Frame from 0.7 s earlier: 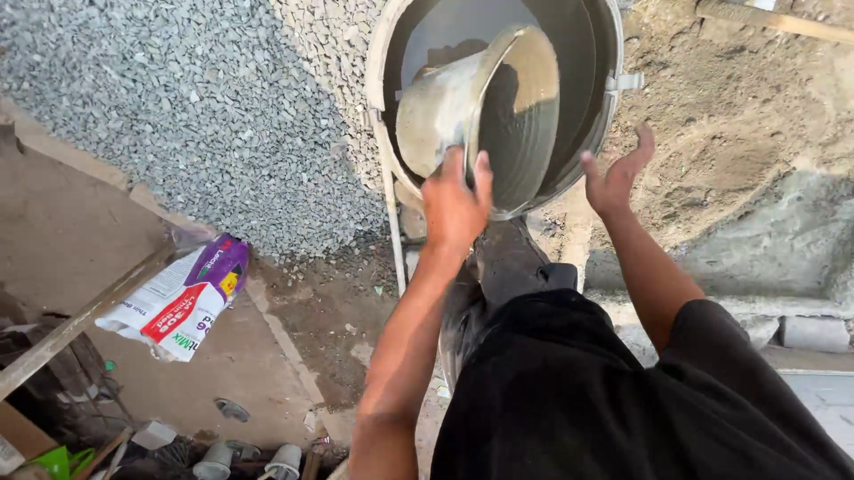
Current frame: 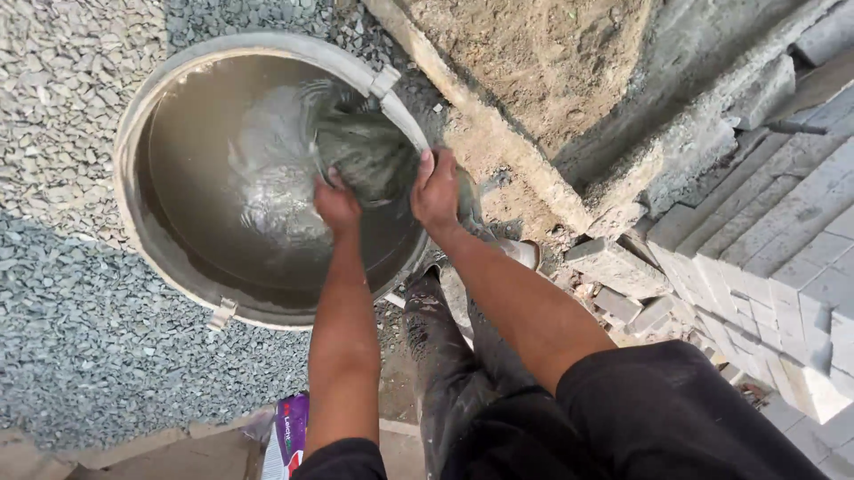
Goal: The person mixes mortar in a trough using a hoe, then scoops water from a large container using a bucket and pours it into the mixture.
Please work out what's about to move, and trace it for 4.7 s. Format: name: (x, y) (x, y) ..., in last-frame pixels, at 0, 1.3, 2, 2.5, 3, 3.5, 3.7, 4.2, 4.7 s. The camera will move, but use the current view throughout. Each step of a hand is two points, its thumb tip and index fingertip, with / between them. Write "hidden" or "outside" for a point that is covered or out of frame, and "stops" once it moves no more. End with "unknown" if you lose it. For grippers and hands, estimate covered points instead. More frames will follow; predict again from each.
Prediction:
gray-green plastic bucket with wire handle: (367, 153) (409, 244) (714, 71) (693, 73) (769, 92) outside outside (325, 212) (301, 185)
left hand: (333, 170)/(331, 176) (358, 300)/(364, 345) (764, 105)/(741, 100) (709, 59)/(692, 65) (712, 23)/(690, 43) outside (619, 24)/(554, 65) (256, 345)/(290, 344) (298, 241)/(327, 238)
right hand: (427, 154)/(433, 150) (414, 157)/(426, 142) (641, 160)/(631, 146) (667, 99)/(653, 99) (730, 60)/(741, 63) outside (618, 77)/(612, 75) (335, 298)/(343, 289) (315, 225)/(319, 214)

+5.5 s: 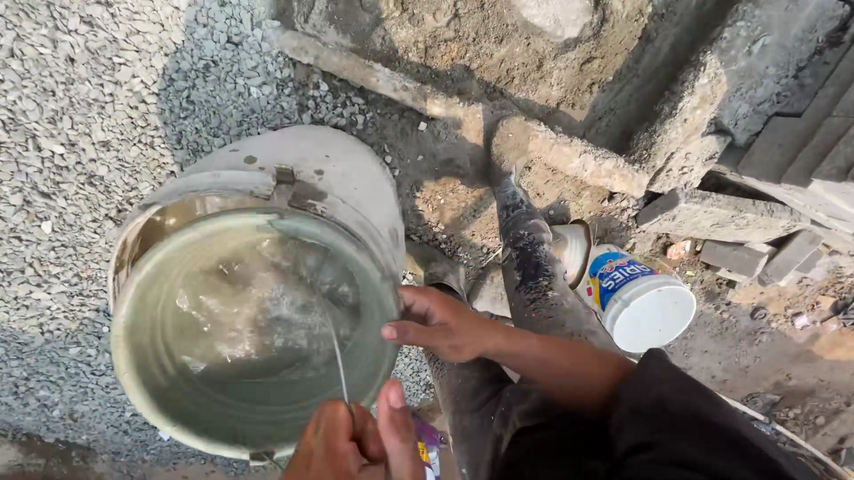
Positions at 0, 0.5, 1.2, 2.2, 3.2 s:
gray-green plastic bucket with wire handle: (254, 333) (608, 23) outside outside (520, 447)
left hand: (390, 383)/(365, 448) (659, 58)/(626, 80) outside/(616, 5) outside outside
right hand: (388, 331)/(366, 315) (605, 129)/(600, 134) outside (597, 377)/(596, 366) (563, 427)/(559, 372)

